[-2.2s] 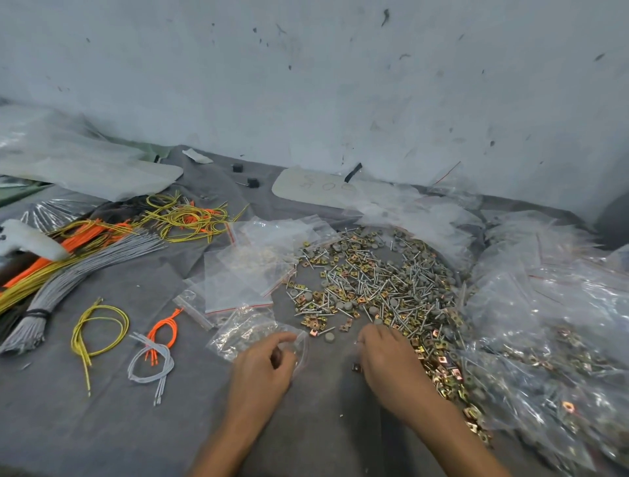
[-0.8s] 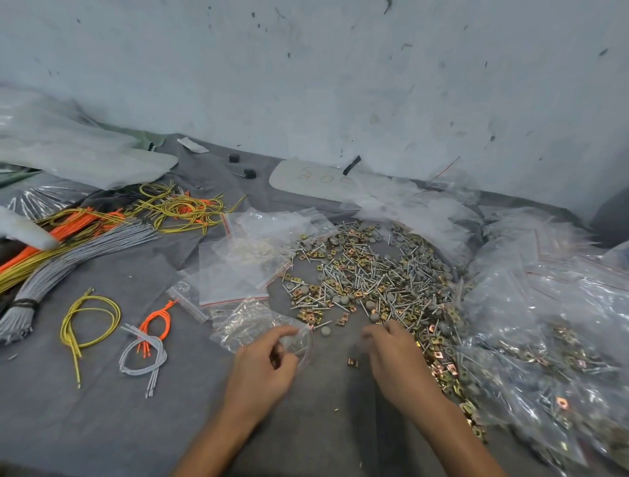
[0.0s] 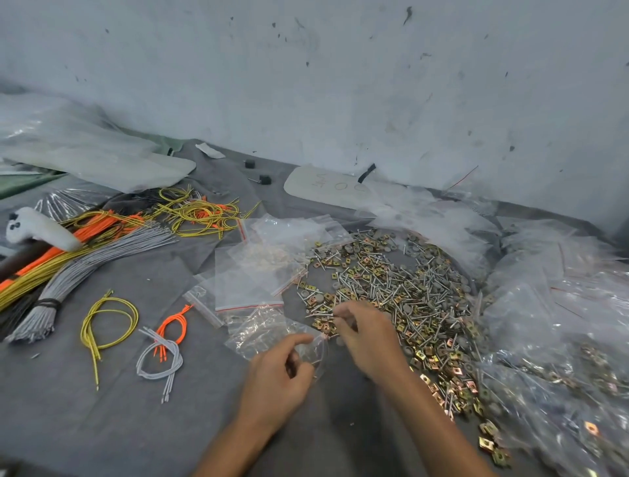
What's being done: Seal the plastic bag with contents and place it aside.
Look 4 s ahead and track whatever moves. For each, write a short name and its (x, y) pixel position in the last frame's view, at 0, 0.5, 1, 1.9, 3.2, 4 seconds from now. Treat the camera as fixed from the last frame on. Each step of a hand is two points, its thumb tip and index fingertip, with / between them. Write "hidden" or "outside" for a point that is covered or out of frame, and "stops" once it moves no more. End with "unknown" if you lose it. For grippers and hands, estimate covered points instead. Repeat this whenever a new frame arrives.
right hand: (337, 319)/(332, 317) (332, 314)/(329, 313) (337, 314)/(339, 320) (321, 354)/(310, 346) (338, 350)/(333, 352) (317, 357)/(302, 348)

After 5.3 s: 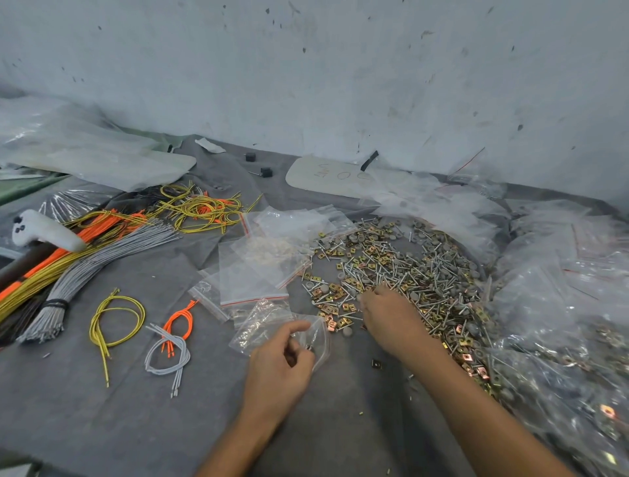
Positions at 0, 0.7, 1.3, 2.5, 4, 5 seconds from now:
right hand: (368, 302)/(365, 298) (315, 350)/(305, 339) (354, 318)/(353, 322) (344, 323)/(347, 324) (311, 341)/(302, 333) (350, 325)/(350, 327)

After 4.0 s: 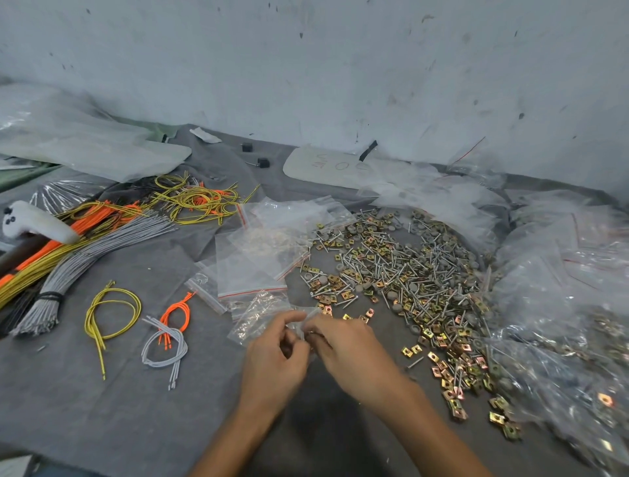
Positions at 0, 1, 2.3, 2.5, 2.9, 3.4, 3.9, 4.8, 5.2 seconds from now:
right hand: (310, 332)/(301, 324) (349, 316)/(349, 318) (370, 322)/(362, 314) (368, 319)/(365, 318) (363, 313)/(364, 313) (312, 345)/(304, 334) (352, 322)/(353, 306) (367, 318)/(360, 318) (321, 339)/(325, 340)

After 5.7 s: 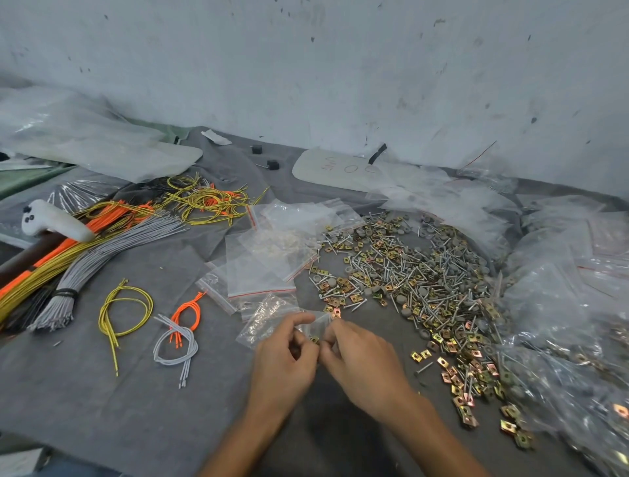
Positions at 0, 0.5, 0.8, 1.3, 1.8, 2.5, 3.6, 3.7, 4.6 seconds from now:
right hand: (321, 341)/(333, 345) (341, 307)/(349, 317) (332, 316)/(344, 319) (354, 306)/(361, 316) (338, 340)/(340, 341) (321, 338)/(327, 336) (379, 348)/(378, 346) (378, 359)/(380, 354) (398, 278)/(394, 273)

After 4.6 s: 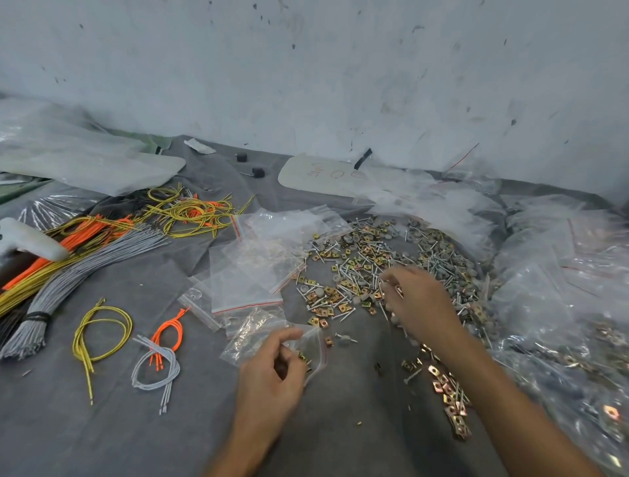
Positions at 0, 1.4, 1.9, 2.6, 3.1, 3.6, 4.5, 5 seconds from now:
small clear zip bag with hardware: (307, 353) (301, 346) (303, 345) hidden hidden (304, 350) (300, 346) (290, 342)
right hand: (386, 285)/(381, 280) (321, 356)/(321, 353) (307, 357)/(296, 334) (404, 231)/(397, 224) (391, 232)/(389, 237) (405, 242)/(403, 230) (314, 346)/(309, 338) (305, 339)/(296, 332)

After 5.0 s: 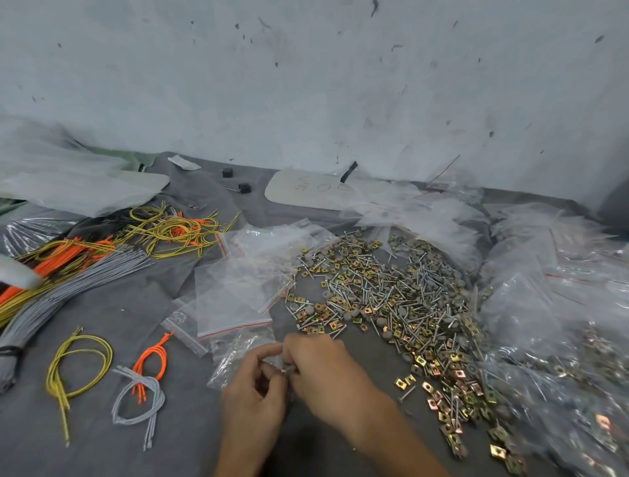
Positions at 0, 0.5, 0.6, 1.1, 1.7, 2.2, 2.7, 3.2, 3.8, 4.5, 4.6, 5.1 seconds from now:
small clear zip bag with hardware: (280, 368) (293, 371) stops
right hand: (295, 363)/(286, 357) (318, 302)/(316, 308) (312, 299)/(312, 303) (315, 303)/(316, 300) (307, 385)/(303, 377) (315, 348)/(315, 344) (314, 254)/(306, 254) (319, 256)/(319, 262) (314, 372)/(311, 368) (331, 269)/(328, 271) (330, 256)/(326, 258) (326, 259)/(316, 255)

